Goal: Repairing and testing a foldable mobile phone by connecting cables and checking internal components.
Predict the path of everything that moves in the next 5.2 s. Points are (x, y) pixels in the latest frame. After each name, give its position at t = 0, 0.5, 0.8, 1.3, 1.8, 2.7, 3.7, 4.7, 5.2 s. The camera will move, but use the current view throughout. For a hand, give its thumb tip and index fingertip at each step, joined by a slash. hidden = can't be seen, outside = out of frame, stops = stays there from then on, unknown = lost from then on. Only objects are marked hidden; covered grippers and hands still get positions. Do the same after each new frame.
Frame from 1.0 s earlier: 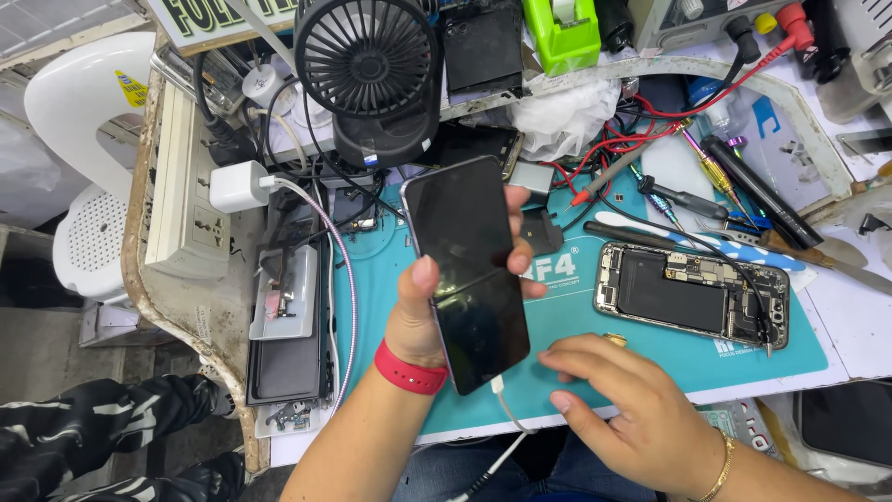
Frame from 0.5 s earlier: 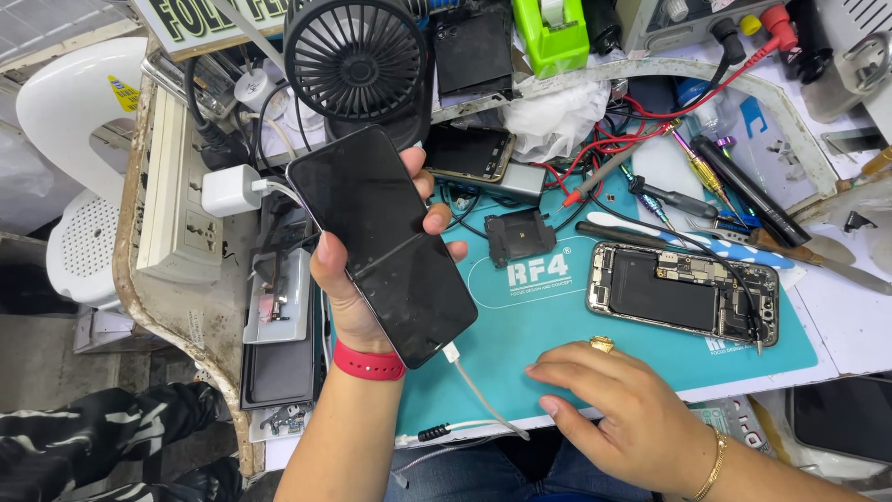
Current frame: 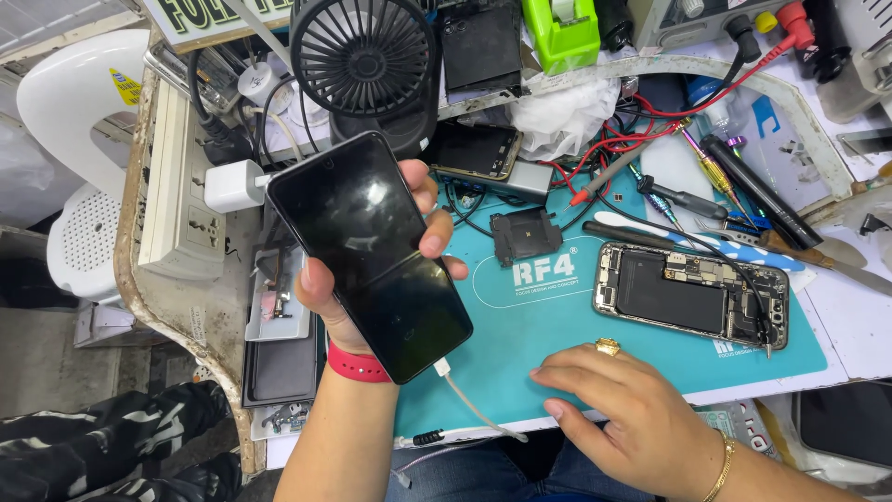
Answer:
black foldable phone: (369, 258) (423, 264) (418, 269) (452, 279) (511, 287) (517, 291) (514, 290) (578, 254) (581, 258)
white charging cable: (474, 409) (484, 412) (472, 417) (494, 424) (530, 429) (534, 426) (532, 427) (594, 418) (596, 419)
left hand: (312, 268)/(417, 170) (378, 268)/(478, 180) (357, 253)/(476, 194) (395, 259)/(511, 205) (468, 246)/(550, 215) (437, 243)/(571, 245) (448, 232)/(563, 241) (531, 271)/(517, 194) (551, 285)/(522, 199)
right hand: (551, 405)/(535, 378) (549, 405)/(532, 377) (549, 406)/(535, 378) (551, 407)/(537, 379) (561, 389)/(556, 330) (566, 396)/(570, 334) (562, 395)/(567, 333) (613, 337)/(586, 292) (613, 344)/(589, 304)

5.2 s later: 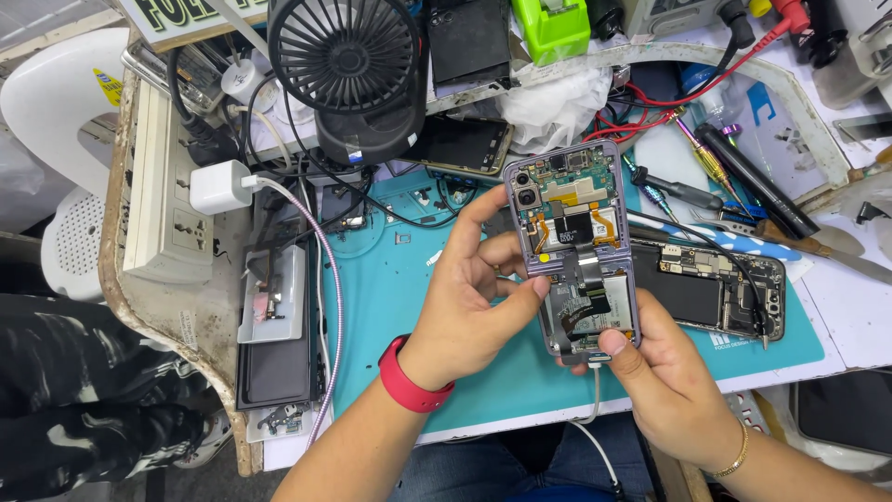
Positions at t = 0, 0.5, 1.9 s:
black foldable phone: (574, 254) (558, 269) (450, 287)
white charging cable: (591, 417) (586, 421) (490, 433)
left hand: (543, 282)/(513, 195) (524, 259)/(525, 223) (390, 274)/(514, 206)
right hand: (608, 340)/(583, 300) (599, 346)/(574, 311) (561, 387)/(557, 315)

